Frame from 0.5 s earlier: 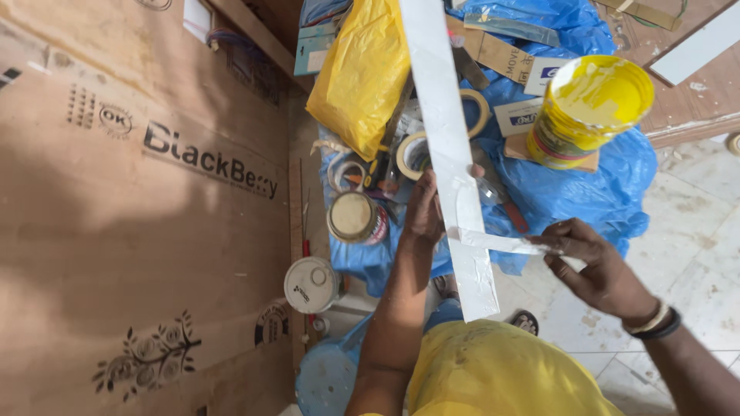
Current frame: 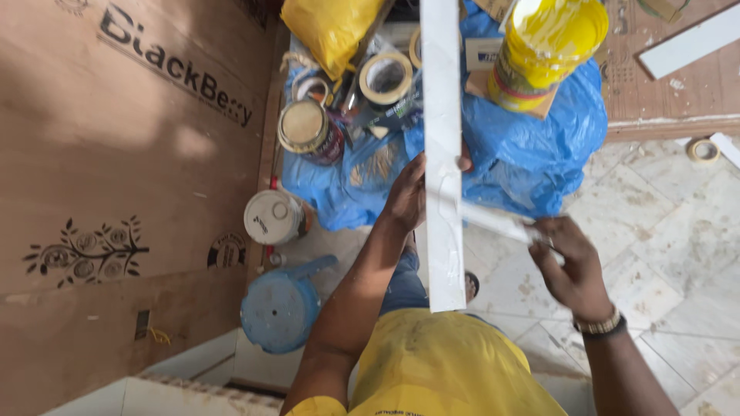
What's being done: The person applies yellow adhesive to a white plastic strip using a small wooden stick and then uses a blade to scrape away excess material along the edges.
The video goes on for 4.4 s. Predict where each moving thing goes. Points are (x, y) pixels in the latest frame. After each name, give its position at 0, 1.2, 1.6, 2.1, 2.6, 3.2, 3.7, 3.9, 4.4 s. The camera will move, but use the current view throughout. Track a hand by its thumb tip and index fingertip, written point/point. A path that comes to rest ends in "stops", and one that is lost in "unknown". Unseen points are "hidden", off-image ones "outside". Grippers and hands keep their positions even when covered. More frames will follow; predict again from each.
long white plastic strip: (442, 113) (437, 115) (428, 118) (434, 121) (375, 104) (435, 109) (501, 116) (512, 131) (526, 147)
flat glue spreading stick: (503, 225) (505, 259) (488, 284) (490, 262) (559, 240) (624, 143) (639, 192) stops
left hand: (423, 154)/(453, 154) (422, 142)/(451, 137) (415, 144)/(444, 138) (424, 152)/(450, 147) (367, 140)/(395, 128) (421, 160)/(449, 150) (465, 164)/(496, 166) (474, 168)/(506, 178) (474, 190)/(510, 200)
right hand: (537, 246)/(529, 238) (527, 274)/(513, 256) (519, 293)/(501, 276) (518, 277)/(505, 258) (578, 269)/(579, 254) (649, 160)/(661, 113) (564, 228)/(633, 197) (549, 233)/(604, 205) (567, 245)/(631, 218)

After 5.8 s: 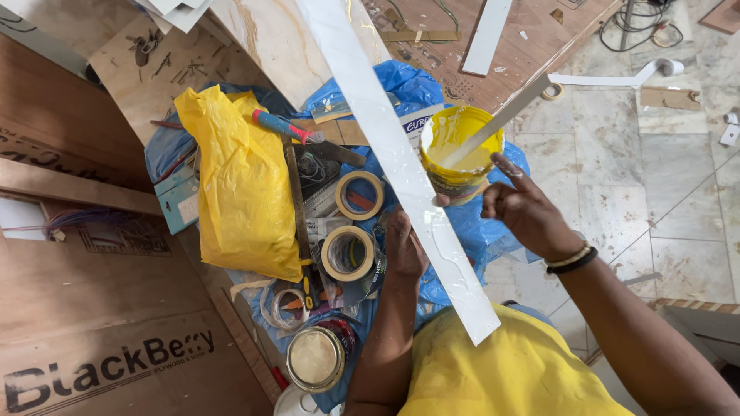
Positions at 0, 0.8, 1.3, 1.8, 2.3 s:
long white plastic strip: (397, 156) (373, 148) (563, 103) outside outside
left hand: (397, 218)/(432, 199) (397, 228)/(417, 197) (586, 210)/(582, 176) outside outside
right hand: (504, 207)/(490, 161) (501, 231)/(510, 183) (594, 334)/(639, 316) outside outside

